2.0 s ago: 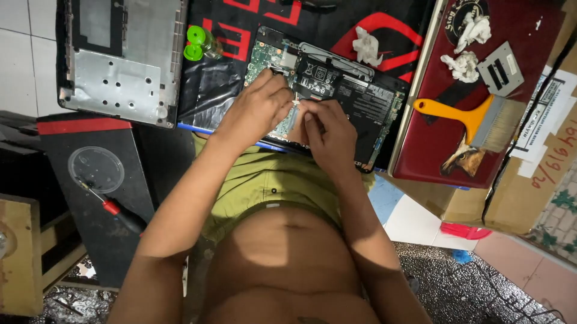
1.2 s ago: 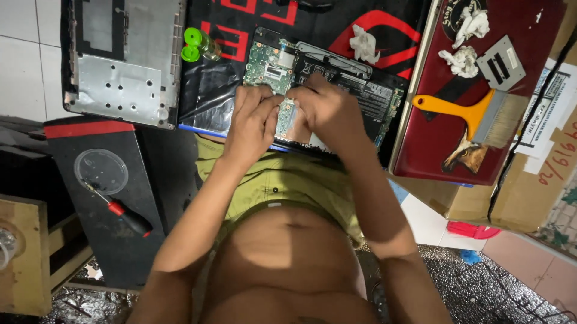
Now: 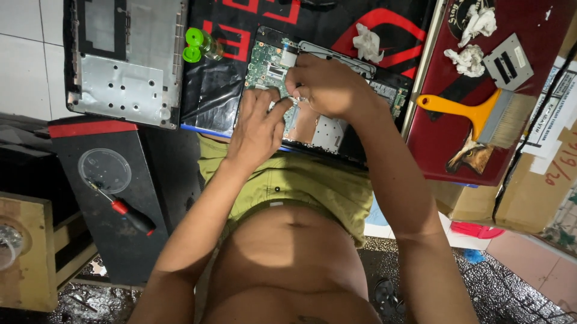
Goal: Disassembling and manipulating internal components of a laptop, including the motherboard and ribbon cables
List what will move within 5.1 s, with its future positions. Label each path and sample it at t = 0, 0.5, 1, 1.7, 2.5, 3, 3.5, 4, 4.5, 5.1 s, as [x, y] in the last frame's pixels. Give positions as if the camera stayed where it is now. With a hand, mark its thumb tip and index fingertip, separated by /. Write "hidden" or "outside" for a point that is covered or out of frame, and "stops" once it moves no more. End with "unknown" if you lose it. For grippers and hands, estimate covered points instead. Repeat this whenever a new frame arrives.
left hand: [277, 115]/[290, 100] [279, 114]/[291, 100] [287, 99]/[289, 96] [288, 99]/[289, 96] [282, 95]/[289, 97] [292, 93]/[285, 92] [297, 91]/[285, 86] [282, 91]/[285, 86] [288, 99]/[283, 86] [289, 98]/[286, 85]
right hand: [303, 90]/[298, 97] [301, 91]/[297, 100] [313, 88]/[301, 102] [305, 91]/[298, 96] [315, 128]/[298, 104] [309, 123]/[298, 104] [314, 127]/[301, 104] [314, 115]/[297, 87] [320, 108]/[300, 87] [317, 121]/[300, 104]

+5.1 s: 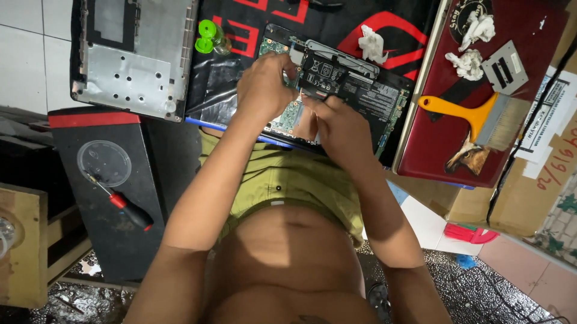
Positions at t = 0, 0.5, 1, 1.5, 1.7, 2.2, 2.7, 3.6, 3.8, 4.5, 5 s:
left hand: [294, 95]/[292, 82] [294, 93]/[294, 80] [292, 104]/[291, 101] [295, 101]/[288, 106] [295, 99]/[286, 106] [299, 102]/[292, 104] [299, 102]/[291, 104] [295, 102]/[294, 104] [296, 108]/[289, 113] [290, 116]/[294, 103] [287, 117]/[296, 99]
right hand: [321, 118]/[305, 101] [317, 124]/[304, 101] [309, 111]/[310, 101] [319, 112]/[307, 108] [321, 110]/[309, 110] [324, 110]/[313, 117] [328, 106]/[309, 107] [325, 115]/[305, 105] [316, 119]/[304, 105] [305, 128]/[303, 103] [305, 124]/[302, 97]

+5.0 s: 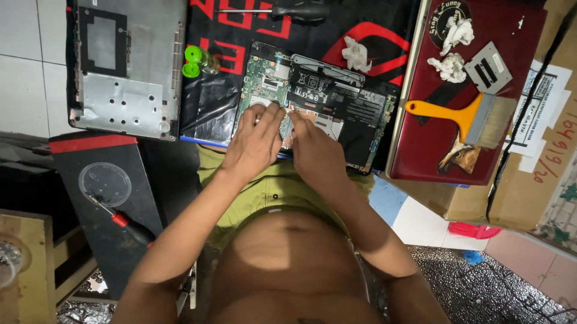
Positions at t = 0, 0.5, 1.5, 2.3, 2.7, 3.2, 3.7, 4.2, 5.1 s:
opened laptop with exposed motherboard: [316, 108] [316, 108] [316, 108] [316, 108] [316, 108] [316, 108] [316, 108] [309, 121] [301, 158]
left hand: [277, 128]/[284, 111] [278, 129]/[284, 111] [288, 114]/[285, 113] [248, 180]/[252, 166] [237, 180]/[234, 163] [237, 171]/[232, 152] [246, 145]/[218, 118] [256, 110]/[229, 115] [214, 168]/[220, 146]
right hand: [294, 134]/[290, 109] [289, 136]/[289, 114] [301, 133]/[292, 115] [352, 199]/[352, 187] [379, 180]/[377, 163] [356, 191]/[363, 200] [363, 184]/[383, 161] [346, 181]/[378, 156] [374, 187]/[381, 163]

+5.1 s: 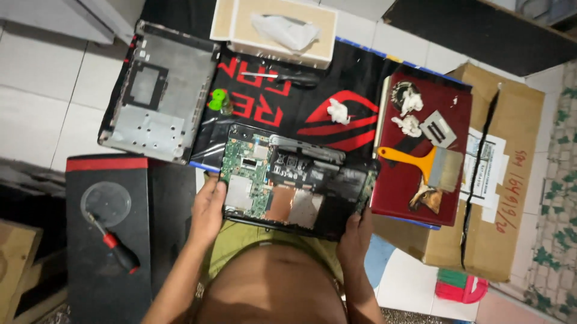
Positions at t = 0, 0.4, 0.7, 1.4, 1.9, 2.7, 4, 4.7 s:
left hand: [221, 183]/[227, 169] [232, 194]/[231, 204] [233, 189]/[229, 198] [281, 155]/[287, 146] [284, 156]/[285, 154] [280, 156]/[279, 158] [273, 155]/[275, 151] [276, 155]/[274, 155]
right hand: [358, 213]/[364, 195] [359, 209]/[348, 209] [345, 207]/[346, 216] [314, 162]/[312, 150] [313, 160]/[313, 158] [307, 160]/[304, 154] [308, 160]/[308, 157] [304, 158]/[303, 156]

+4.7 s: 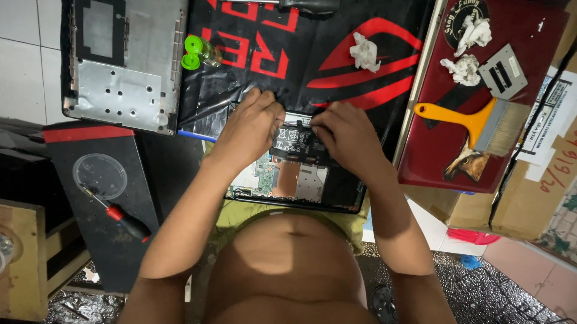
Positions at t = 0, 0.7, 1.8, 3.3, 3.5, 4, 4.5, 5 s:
left hand: [280, 124]/[278, 124] [268, 137]/[278, 121] [282, 128]/[276, 128] [282, 127]/[280, 128] [283, 126]/[280, 128] [284, 129]/[280, 129] [283, 130]/[282, 128] [291, 120]/[298, 122]
right hand: [315, 128]/[314, 125] [311, 127]/[310, 125] [301, 138]/[302, 121] [307, 126]/[296, 121] [304, 127]/[299, 122] [313, 129]/[315, 128] stops

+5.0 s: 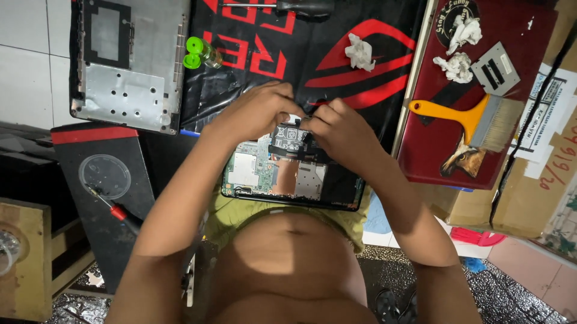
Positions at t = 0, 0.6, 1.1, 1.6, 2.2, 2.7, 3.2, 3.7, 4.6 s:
left hand: [288, 118]/[295, 120] [295, 123]/[300, 124] [296, 124]/[301, 125] [292, 128]/[295, 124] [279, 123]/[277, 120] [278, 129]/[277, 127] [279, 127]/[276, 130] [280, 129]/[281, 125] [292, 129]/[292, 131]

